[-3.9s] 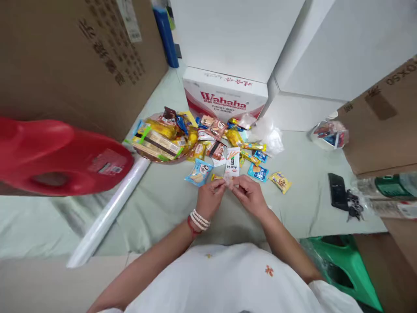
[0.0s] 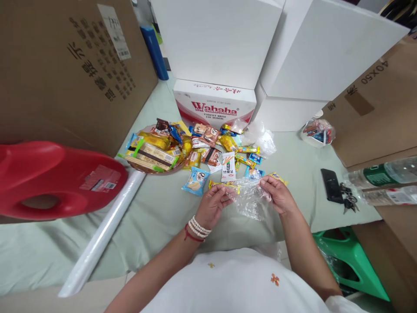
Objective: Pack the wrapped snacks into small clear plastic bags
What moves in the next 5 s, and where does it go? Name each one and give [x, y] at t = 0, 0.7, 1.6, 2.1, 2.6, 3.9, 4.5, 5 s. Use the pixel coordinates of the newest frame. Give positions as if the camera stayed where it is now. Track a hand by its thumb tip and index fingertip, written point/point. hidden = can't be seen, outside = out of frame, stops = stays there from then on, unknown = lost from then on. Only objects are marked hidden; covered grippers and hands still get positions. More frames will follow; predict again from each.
clear plastic film sheet: [249, 197] [249, 212] [249, 211] [249, 208] [233, 208] [235, 208] [235, 209] [228, 203]
left hand: [228, 188]/[225, 192] [224, 188]/[225, 190] [229, 195]/[225, 182] [225, 203]/[226, 180] [225, 203]/[217, 180] [228, 199]/[229, 202] [229, 197]/[229, 198] [204, 186]/[200, 193]
right hand: [259, 180]/[260, 184] [225, 202]/[227, 195] [229, 193]/[230, 197] [225, 198]/[225, 192] [229, 188]/[230, 191] [236, 188]/[238, 191] [234, 193]/[233, 196] [248, 188]/[248, 193]

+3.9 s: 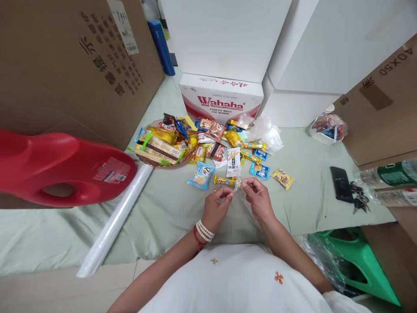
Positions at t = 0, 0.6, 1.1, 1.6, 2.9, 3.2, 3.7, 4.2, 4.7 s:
clear plastic film sheet: [240, 202] [240, 203] [233, 197] [234, 197] [247, 215] [243, 216] [238, 219] stops
orange-brown snack packets: [212, 129] [212, 129] [212, 129] [212, 129] [212, 129] [212, 129] [212, 129] [219, 130] [222, 140]
dark brown snack packet: [218, 152] [218, 152] [218, 152] [218, 152] [218, 152] [218, 152] [215, 155] [212, 138] [228, 170]
left hand: [233, 193]/[234, 195] [234, 190]/[234, 192] [209, 179]/[205, 186] [206, 184]/[208, 188] [221, 213]/[227, 198] [220, 223]/[217, 198] stops
right hand: [242, 182]/[243, 184] [239, 187]/[238, 190] [254, 182]/[253, 187] [239, 192]/[241, 196] [265, 209]/[264, 206] [283, 199]/[283, 200] [221, 157]/[217, 154] [219, 140]/[211, 132] [225, 154]/[216, 144]

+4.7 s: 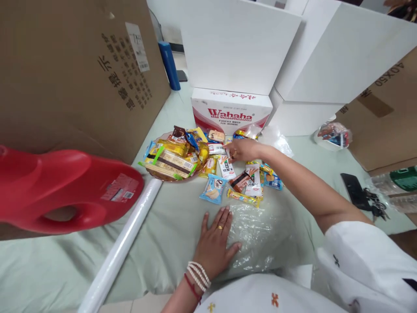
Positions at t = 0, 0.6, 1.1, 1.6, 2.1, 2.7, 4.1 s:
clear plastic film sheet: [257, 233] [263, 236] [262, 244] [260, 240] [259, 229] [258, 219] [266, 224]
orange-brown snack packets: [233, 151] [255, 182] [250, 226] [260, 224] stops
left hand: [236, 242]/[233, 214] [239, 243]/[234, 214] [239, 243]/[233, 212] [223, 277]/[239, 253] [233, 237]/[236, 231] [229, 208]/[220, 197] [259, 223]/[267, 220]
right hand: [237, 165]/[226, 155] [258, 185]/[256, 176] [258, 235]/[246, 219] [289, 281]/[277, 254] [288, 227]/[286, 230] [282, 205]/[280, 203] [270, 249]/[258, 242]

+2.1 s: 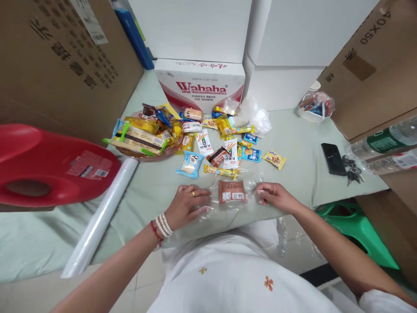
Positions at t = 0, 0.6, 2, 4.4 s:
clear plastic film sheet: [231, 197] [230, 188] [236, 190] [311, 96]
orange-brown snack packets: [232, 192] [232, 192] [231, 190] [311, 97]
left hand: [207, 205]/[211, 201] [205, 181]/[197, 172] [232, 191]/[241, 190] unknown
right hand: [256, 191]/[258, 197] [253, 174]/[255, 174] [238, 211]/[228, 207] [311, 100]/[310, 105]

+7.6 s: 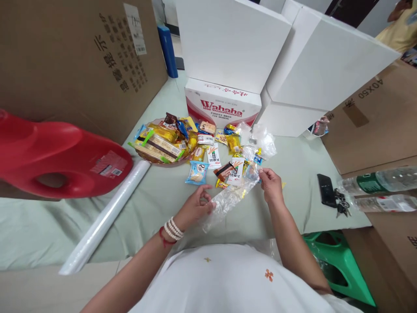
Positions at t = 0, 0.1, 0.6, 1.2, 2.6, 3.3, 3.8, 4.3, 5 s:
clear plastic film sheet: [231, 198] [228, 197] [231, 191] [230, 198] [228, 200] [223, 212] [228, 218] [237, 221] [234, 220]
light blue snack packet: [197, 173] [197, 173] [197, 173] [197, 173] [197, 173] [197, 173] [197, 173] [197, 173] [211, 173]
left hand: [216, 203]/[213, 189] [206, 199]/[204, 187] [231, 206]/[233, 206] [226, 193]/[223, 196] [223, 193]/[229, 191] [208, 201]/[204, 210] [213, 210]/[224, 200] [217, 217]/[216, 197] [216, 216]/[212, 195]
right hand: [258, 169]/[258, 172] [256, 171]/[255, 173] [258, 171]/[256, 173] [239, 192]/[239, 196] [234, 196]/[236, 186] [246, 195]/[246, 196] [248, 199]/[248, 198] [270, 183]/[269, 186] [216, 178]/[216, 172]

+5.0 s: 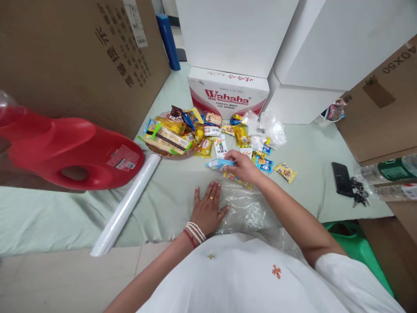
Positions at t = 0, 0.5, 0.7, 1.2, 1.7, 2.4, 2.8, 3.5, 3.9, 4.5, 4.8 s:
clear plastic film sheet: [244, 210] [243, 213] [243, 213] [241, 209] [242, 205] [236, 205] [228, 204] [233, 198] [226, 189] [228, 186] [230, 187]
light blue snack packet: [220, 163] [239, 201] [237, 199] [233, 199] [233, 199] [233, 199] [232, 199] [236, 196] stops
left hand: [227, 205]/[221, 185] [224, 206]/[218, 185] [223, 207]/[217, 185] [206, 209]/[208, 189] [211, 202]/[212, 182] [204, 222]/[212, 217] [211, 213]/[218, 198] [202, 216]/[206, 217] [205, 188]/[203, 183] [232, 202]/[239, 195] [234, 200]/[238, 194]
right hand: [225, 168]/[225, 163] [247, 202]/[248, 206] [249, 202]/[246, 206] [266, 179]/[265, 174] [274, 178]/[273, 178] [259, 205]/[255, 202] [237, 204]/[229, 191] [264, 213]/[256, 215] [255, 187]/[251, 185] [228, 168]/[226, 167] [226, 167]/[227, 166]

